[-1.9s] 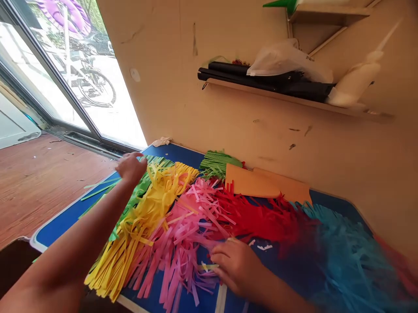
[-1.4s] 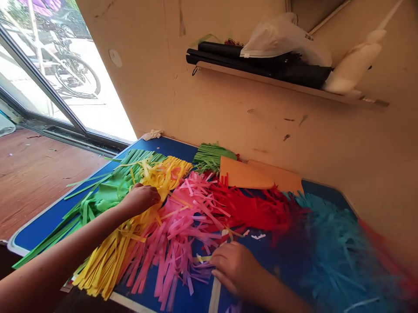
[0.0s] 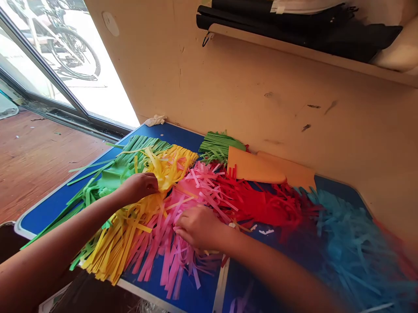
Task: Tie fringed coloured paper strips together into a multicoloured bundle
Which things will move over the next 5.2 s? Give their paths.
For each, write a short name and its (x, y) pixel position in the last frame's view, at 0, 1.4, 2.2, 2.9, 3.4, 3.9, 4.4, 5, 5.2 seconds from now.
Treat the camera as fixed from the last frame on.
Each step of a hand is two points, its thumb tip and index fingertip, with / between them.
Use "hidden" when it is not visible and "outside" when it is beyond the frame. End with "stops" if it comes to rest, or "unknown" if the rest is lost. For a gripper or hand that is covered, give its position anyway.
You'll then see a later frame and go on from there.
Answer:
yellow fringed paper strip: (162, 178) hidden (269, 248) (260, 251) (254, 250) (252, 249) (258, 249) (256, 244) (254, 242)
right hand: (176, 232)/(182, 230) (153, 206)/(153, 199) (302, 295)/(295, 279) (279, 289)/(274, 269) (266, 249)/(270, 258) (265, 246)/(272, 256) (269, 276)/(261, 259) (267, 256)/(266, 253) (268, 244)/(270, 250)

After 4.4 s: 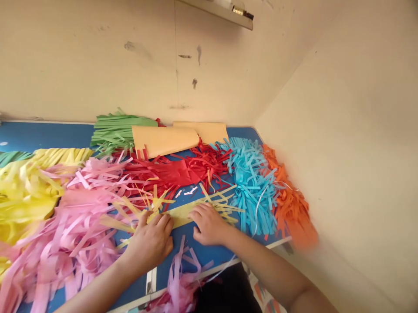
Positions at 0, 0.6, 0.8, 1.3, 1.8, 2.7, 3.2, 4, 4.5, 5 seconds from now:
left hand: (168, 230)/(174, 225) (168, 220)/(169, 222) (166, 215)/(162, 220) (167, 211)/(159, 219) (165, 211)/(170, 211) (166, 221)/(164, 222) (165, 215)/(163, 216) (173, 217)/(175, 217) (171, 219)/(168, 221) (178, 219)/(184, 214)
right hand: (195, 229)/(186, 220) (191, 215)/(191, 213) (193, 205)/(196, 208) (192, 202)/(198, 206) (190, 208)/(188, 205) (195, 206)/(199, 206) (196, 203)/(198, 203) (186, 210)/(187, 213) (196, 208)/(201, 208) (194, 210)/(196, 211)

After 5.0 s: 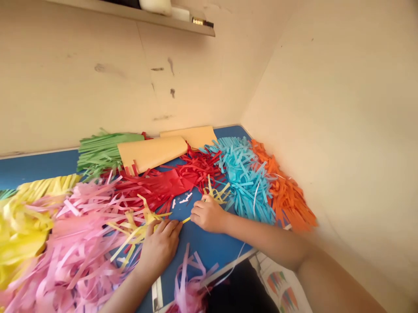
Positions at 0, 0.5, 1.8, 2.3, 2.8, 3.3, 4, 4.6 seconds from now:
yellow fringed paper strip: (185, 221) (192, 241) hidden (162, 268) (165, 245) (160, 226) (185, 246) (183, 253)
small white tape piece: hidden hidden (178, 203) (171, 207) (183, 202) (186, 213) (183, 235) (192, 252)
left hand: (176, 229)/(182, 223) (159, 247)/(173, 237) unknown
right hand: (191, 217)/(194, 218) (175, 238)/(179, 248) (167, 210)/(164, 212) (180, 207)/(171, 208) (187, 205)/(180, 189) (188, 216)/(189, 209) (187, 240)/(188, 231) (190, 250)/(196, 251)

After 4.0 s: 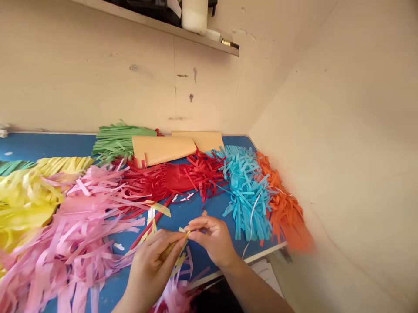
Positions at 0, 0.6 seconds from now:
small white tape piece: (182, 230) (190, 247)
left hand: (185, 238)/(188, 238) (188, 248)/(189, 249)
right hand: (186, 234)/(188, 227) (188, 244)/(193, 247)

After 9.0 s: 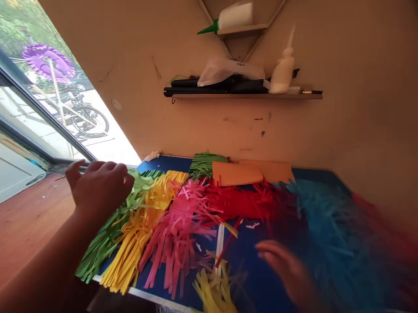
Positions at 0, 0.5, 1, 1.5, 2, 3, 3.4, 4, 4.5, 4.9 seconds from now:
light green fringed paper strip: (136, 184) (209, 213) (261, 255) (252, 250) (254, 244) (256, 248) (264, 248) (256, 242) stops
long white string: hidden outside (360, 309) (350, 278) stops
left hand: (127, 174)/(122, 181) (206, 243)/(208, 239) (246, 261)/(253, 261) (228, 250)/(236, 253) (235, 255)/(245, 242) (246, 239)/(239, 244) (248, 238)/(248, 237) (242, 241)/(247, 244) (248, 235)/(243, 241) (246, 234)/(243, 234)
right hand: (248, 255)/(243, 250) (240, 217)/(206, 219) (388, 282)/(408, 272) (274, 272)/(262, 259) (267, 266)/(258, 259) (266, 245)/(270, 251) (279, 243)/(280, 242) (272, 256)/(267, 250) (264, 240)/(269, 244) (266, 239)/(270, 240)

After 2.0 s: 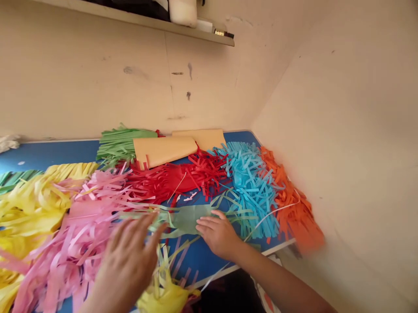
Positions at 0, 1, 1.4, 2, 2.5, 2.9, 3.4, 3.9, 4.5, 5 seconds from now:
light green fringed paper strip: (188, 219) (193, 220) (199, 217) (191, 215) (191, 214) (191, 213) (191, 214) (190, 215) (193, 214) (187, 214)
left hand: (161, 245)/(172, 226) (182, 216)/(176, 223) (183, 216)/(183, 214) (176, 222)/(182, 221) (181, 214)/(178, 220) (180, 212)/(178, 214) (184, 217)/(185, 219) (174, 220)/(175, 224) (174, 219)/(183, 218) (184, 216)/(185, 217)
right hand: (200, 233)/(192, 230) (202, 212)/(205, 216) (211, 207)/(212, 205) (206, 220)/(202, 217) (199, 209)/(205, 210) (201, 207)/(205, 207) (196, 213)/(197, 215) (204, 212)/(207, 213) (202, 214)/(202, 214) (192, 214)/(193, 214)

